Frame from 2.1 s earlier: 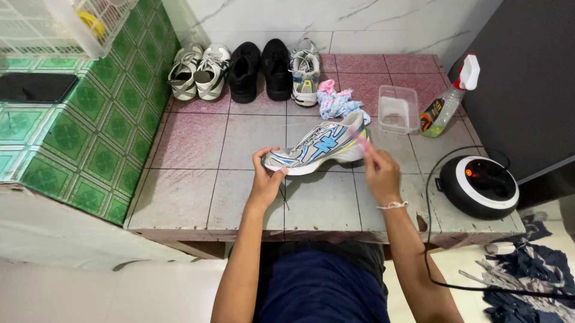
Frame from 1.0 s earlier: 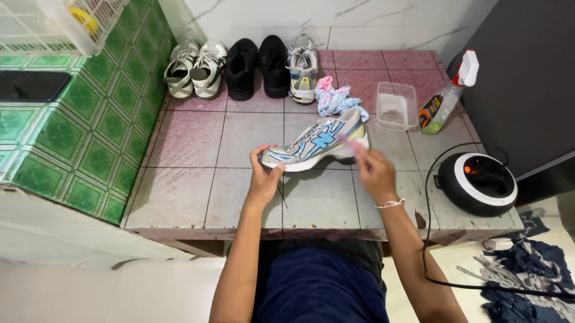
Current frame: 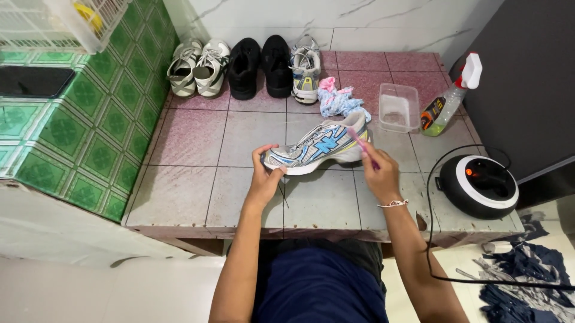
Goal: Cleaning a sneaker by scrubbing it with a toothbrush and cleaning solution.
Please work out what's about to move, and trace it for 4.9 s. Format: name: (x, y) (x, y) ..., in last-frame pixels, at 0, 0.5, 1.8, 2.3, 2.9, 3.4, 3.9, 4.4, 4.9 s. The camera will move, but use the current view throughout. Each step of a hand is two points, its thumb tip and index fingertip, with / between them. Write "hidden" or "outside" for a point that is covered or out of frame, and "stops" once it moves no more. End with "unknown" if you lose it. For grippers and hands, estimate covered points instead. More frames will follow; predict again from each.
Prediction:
silver and blue sneaker: (322, 146) (321, 144) (321, 144) (320, 144) (320, 144) (322, 150) (321, 160) (327, 159) (317, 145)
pink toothbrush: (362, 146) (351, 153) (370, 144) (359, 146) (358, 146) (357, 149) (361, 148) (404, 126) (374, 142)
left hand: (287, 171)/(273, 149) (286, 168)/(272, 148) (287, 167)/(272, 148) (286, 167)/(271, 148) (286, 166)/(272, 148) (286, 182)/(271, 164) (274, 239)/(280, 237) (303, 201)/(289, 158) (287, 166)/(274, 146)
right hand: (361, 155)/(360, 145) (352, 161)/(350, 152) (369, 152)/(370, 141) (361, 156)/(359, 146) (361, 157)/(360, 146) (360, 157)/(358, 146) (363, 156)/(361, 143) (405, 148)/(403, 128) (371, 149)/(369, 133)

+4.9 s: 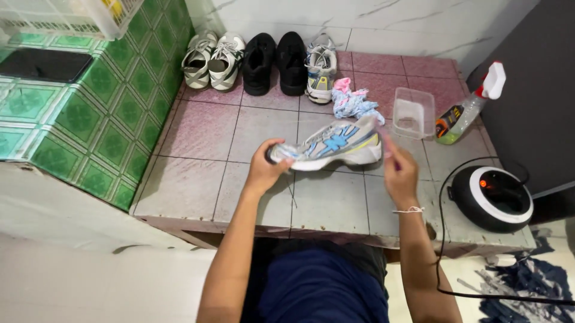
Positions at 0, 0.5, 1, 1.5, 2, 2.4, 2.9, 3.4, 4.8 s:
pink toothbrush: (388, 146) (373, 142) (379, 144) (366, 151) (371, 145) (371, 144) (416, 134) (415, 130) (353, 155)
left hand: (299, 165)/(286, 144) (284, 150)/(274, 142) (283, 149)/(275, 141) (283, 148)/(276, 142) (221, 158)/(259, 138) (237, 160)/(250, 141) (296, 167)/(279, 144) (309, 179)/(272, 140) (302, 164)/(279, 147)
right hand: (385, 153)/(384, 137) (378, 161)/(375, 144) (382, 160)/(379, 144) (373, 164)/(365, 153) (377, 162)/(372, 143) (375, 161)/(372, 142) (412, 154)/(419, 136) (414, 145)/(415, 130) (362, 171)/(354, 158)

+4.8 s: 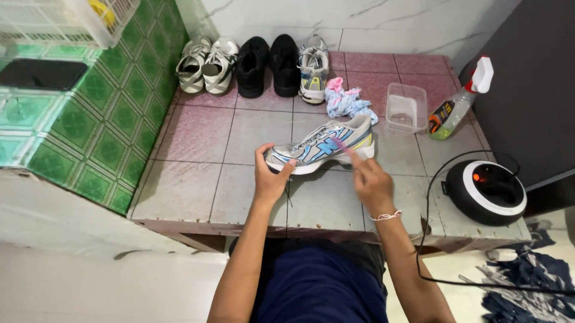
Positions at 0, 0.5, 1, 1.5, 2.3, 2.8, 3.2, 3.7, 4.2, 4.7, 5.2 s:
pink toothbrush: (348, 153) (360, 149) (375, 148) (366, 150) (360, 156) (365, 151) (362, 151) (363, 153) (367, 150) (353, 156) (341, 163)
right hand: (357, 168)/(349, 156) (364, 165)/(360, 156) (374, 159)/(373, 144) (367, 162)/(364, 152) (362, 167)/(359, 153) (366, 164)/(363, 149) (364, 164)/(362, 151) (364, 165)/(361, 152) (366, 161)/(366, 148) (358, 169)/(354, 159) (348, 173)/(341, 162)

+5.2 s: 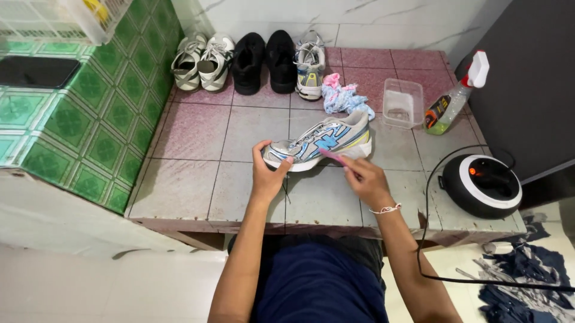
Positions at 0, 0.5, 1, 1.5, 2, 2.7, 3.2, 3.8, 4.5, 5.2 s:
pink toothbrush: (338, 159) (335, 159) (343, 155) (344, 148) (336, 156) (351, 150) (355, 146) (364, 149) (364, 147) (357, 150)
right hand: (345, 169)/(339, 158) (344, 170)/(337, 159) (350, 167)/(344, 156) (352, 163)/(344, 151) (342, 168)/(335, 160) (354, 163)/(350, 149) (358, 159)/(355, 145) (364, 160)/(364, 146) (364, 159)/(363, 147) (359, 160)/(356, 147)

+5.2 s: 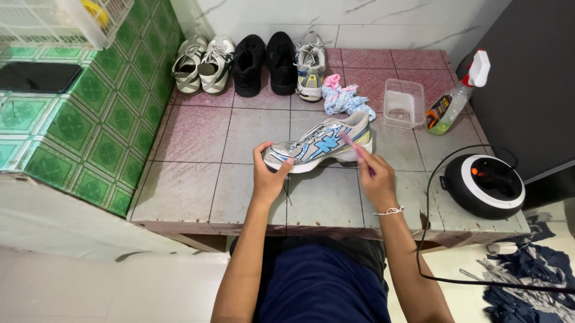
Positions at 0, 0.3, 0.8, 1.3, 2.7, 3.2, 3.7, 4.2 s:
silver and blue sneaker: (322, 144) (321, 144) (321, 145) (321, 144) (321, 144) (321, 146) (320, 159) (320, 159)
pink toothbrush: (357, 151) (360, 148) (359, 149) (368, 147) (360, 152) (356, 156) (364, 155) (406, 115)
left hand: (294, 161)/(273, 146) (295, 162)/(273, 146) (296, 162)/(273, 147) (296, 162)/(273, 147) (295, 162)/(272, 146) (295, 163)/(271, 147) (275, 196)/(261, 173) (235, 309)/(236, 302)
right hand: (359, 161)/(356, 148) (362, 162)/(360, 148) (360, 162)/(358, 149) (367, 158)/(367, 146) (360, 163)/(358, 151) (357, 166)/(353, 153) (364, 163)/(362, 151) (411, 133)/(401, 108)

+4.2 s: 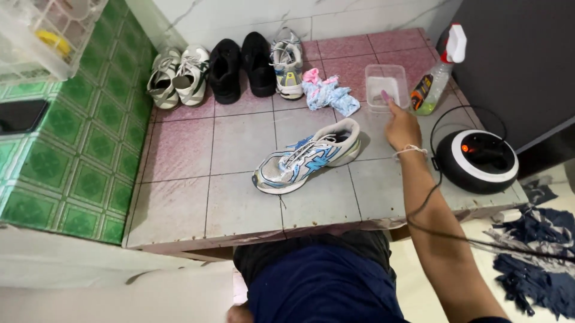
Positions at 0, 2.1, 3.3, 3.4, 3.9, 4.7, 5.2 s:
silver and blue sneaker: (308, 159) (308, 159) (310, 136) (307, 132) stops
pink toothbrush: (389, 101) (362, 156) (372, 132) (365, 129) (342, 139) (343, 135) (352, 133)
left hand: (248, 317)/(248, 310) outside (265, 148)/(262, 138) (256, 138)/(256, 135) (280, 155)/(247, 137) (278, 154)/(254, 138) (278, 153)/(255, 137)
right hand: (397, 118)/(383, 94) (367, 167)/(360, 152) (373, 140)/(369, 123) (362, 136)/(355, 123) (349, 150)/(340, 138) (350, 148)/(342, 139) (357, 145)/(349, 131)

